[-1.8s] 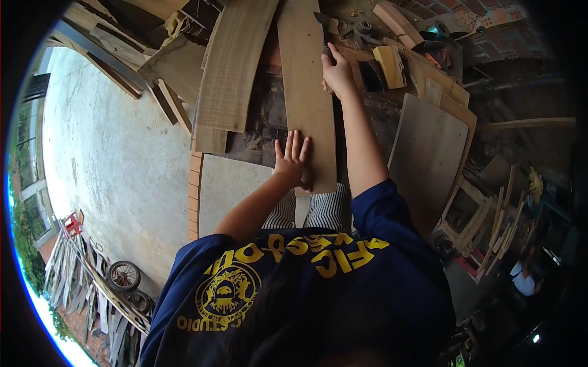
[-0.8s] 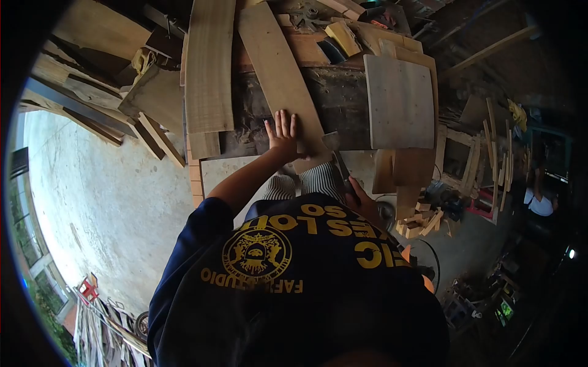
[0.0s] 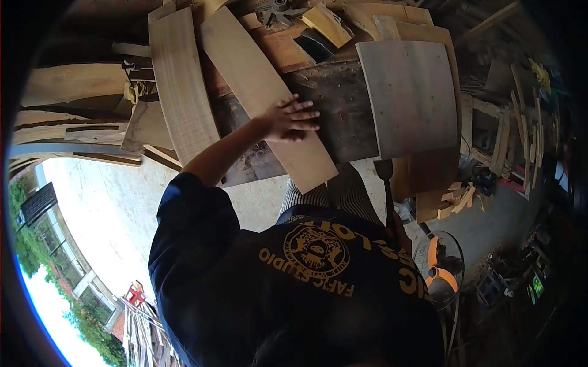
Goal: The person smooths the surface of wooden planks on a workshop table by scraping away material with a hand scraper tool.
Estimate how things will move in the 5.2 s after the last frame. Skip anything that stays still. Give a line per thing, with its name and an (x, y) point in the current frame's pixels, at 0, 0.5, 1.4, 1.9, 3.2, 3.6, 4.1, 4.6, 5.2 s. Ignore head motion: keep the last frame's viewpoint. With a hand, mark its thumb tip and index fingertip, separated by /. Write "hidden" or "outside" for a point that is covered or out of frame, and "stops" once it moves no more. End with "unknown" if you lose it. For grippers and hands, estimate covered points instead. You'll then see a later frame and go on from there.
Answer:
metal hand scraper: (389, 195) (388, 198) (379, 188) (364, 191) (349, 191) (332, 162) (311, 124) (293, 90) (272, 61)
long narrow wooden plank: (264, 94) (266, 94) (230, 175) (253, 121) (279, 85) stops
left hand: (300, 140)/(317, 126) (324, 193)/(341, 179) (289, 257)/(265, 274) (266, 211)/(245, 196) (278, 118)/(257, 104) (281, 117)/(259, 104) unknown
right hand: (387, 231)/(395, 213) (388, 229)/(395, 210) (377, 225)/(386, 206) (365, 228)/(372, 208) (354, 216)/(356, 196) (341, 193)/(343, 172) (321, 152)/(323, 132) (306, 119)/(305, 100) (283, 82)/(282, 64)

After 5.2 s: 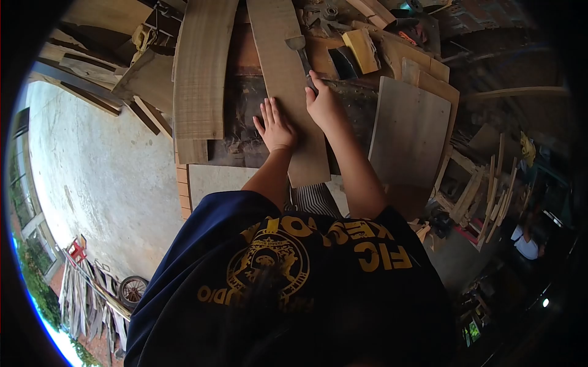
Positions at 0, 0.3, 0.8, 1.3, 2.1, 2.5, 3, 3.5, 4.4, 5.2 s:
metal hand scraper: (305, 63) (305, 72) (301, 58) (298, 47) (286, 11) (288, 17) (321, 161) (320, 214) (306, 149) (300, 128)
left hand: (283, 117)/(270, 97) (283, 117)/(269, 99) (283, 118)/(270, 100) (283, 118)/(270, 99) (283, 119)/(270, 99) (283, 118)/(270, 99) (284, 118)/(272, 98) (284, 131)/(275, 111) (281, 137)/(272, 115) (282, 138)/(273, 115)
right hand: (308, 87)/(312, 69) (308, 99)/(313, 83) (303, 81)/(308, 66) (299, 70)/(304, 54) (287, 26)/(293, 14) (290, 33)/(296, 20) (326, 193)/(331, 173) (321, 241)/(326, 224) (306, 179)/(312, 161) (301, 160)/(307, 142)

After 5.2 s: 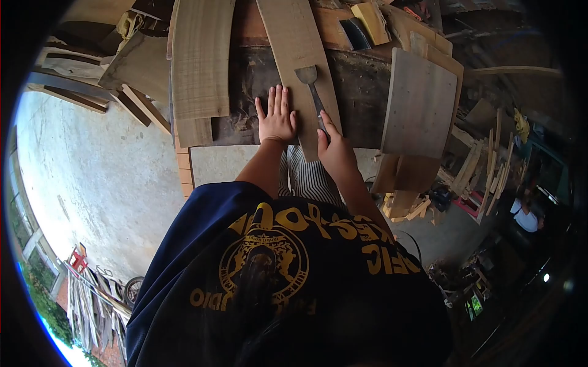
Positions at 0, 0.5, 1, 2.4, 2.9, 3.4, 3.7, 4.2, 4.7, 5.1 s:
metal hand scraper: (316, 98) (307, 71) (301, 44) outside (289, 19) (323, 135) (334, 182) (323, 170) (322, 162) (317, 142)
right hand: (320, 132)/(324, 112) (312, 102)/(315, 86) (308, 68)/(311, 52) outside (297, 42)/(300, 27) (333, 169)/(333, 148) (340, 209)/(343, 189) (328, 199)/(331, 181) (325, 192)/(328, 174) (320, 171)/(324, 152)

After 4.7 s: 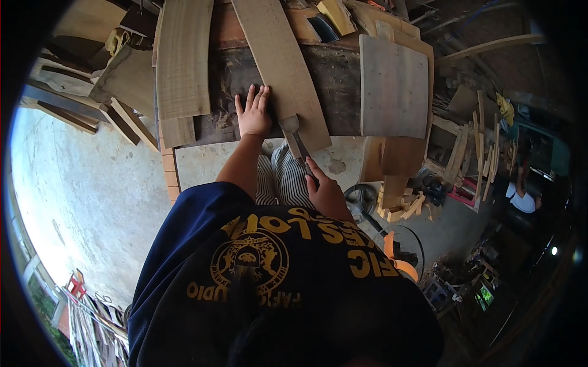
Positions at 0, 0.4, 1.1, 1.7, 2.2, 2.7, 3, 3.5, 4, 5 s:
metal hand scraper: (302, 149) (295, 129) (293, 119) (272, 69) (261, 38) (249, 22) (248, 35) (248, 38) (250, 36) (242, 19)
left hand: (261, 109)/(266, 87) (260, 109)/(266, 87) (288, 136)/(261, 100) unknown
right hand: (309, 179)/(309, 161) (301, 157)/(303, 138) (299, 146)/(300, 128) (279, 95)/(281, 77) (267, 57)/(269, 43) (254, 38)/(258, 28) (254, 55)/(259, 42) (255, 59)/(260, 46) (257, 55)/(258, 40) (244, 42)/(247, 23)

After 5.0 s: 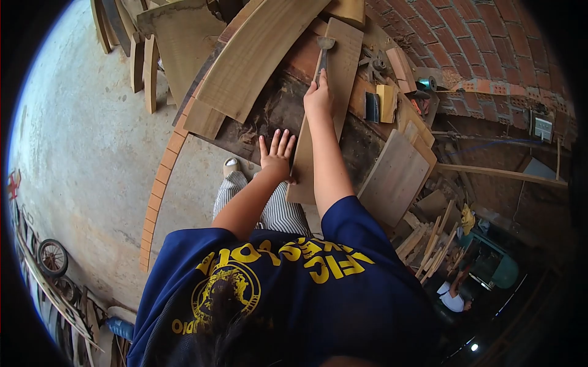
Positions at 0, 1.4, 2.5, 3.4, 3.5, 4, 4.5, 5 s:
metal hand scraper: (324, 61) (317, 83) (335, 60) (340, 186) (332, 204) (334, 233) (336, 233) (339, 247)
long narrow wooden plank: (326, 106) (326, 106) (326, 106) (326, 106) (326, 106) (323, 129) (265, 62) (261, 46)
right hand: (313, 82)/(325, 68) (309, 107)/(318, 94) (330, 77)/(336, 67) (327, 207)/(332, 207) (318, 228)/(324, 226) (308, 255)/(315, 250) (312, 251)/(319, 248) (312, 259)/(319, 258)

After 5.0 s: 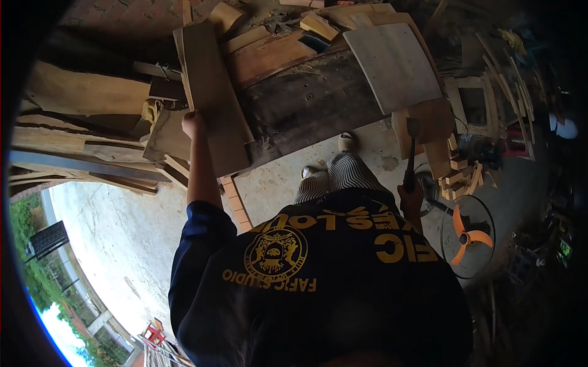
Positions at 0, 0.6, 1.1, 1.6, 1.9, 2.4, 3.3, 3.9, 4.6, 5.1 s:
metal hand scraper: (412, 156) (429, 156) (456, 142) (437, 115) (414, 114) (392, 130) (350, 120) (347, 113) (343, 108) (351, 111)
pale square wooden board: (394, 67) (394, 67) (392, 67) (320, 113) (311, 119) (310, 107) stops
left hand: (198, 109)/(195, 112) (346, 87)/(344, 90) (368, 86)/(368, 90) (283, 155)/(292, 152) (275, 153)/(282, 154) (285, 136)/(278, 134) (357, 129)/(360, 137) (352, 119)/(356, 127) (347, 114)/(349, 121) (309, 102)/(299, 98)
right hand: (399, 186)/(405, 180) (416, 183)/(422, 178) (445, 167)/(449, 164) (428, 141)/(433, 135) (410, 145)/(414, 140) (398, 160)/(404, 154) (364, 142)/(367, 147) (360, 131)/(364, 135) (355, 126)/(360, 133) (358, 137)/(358, 118)

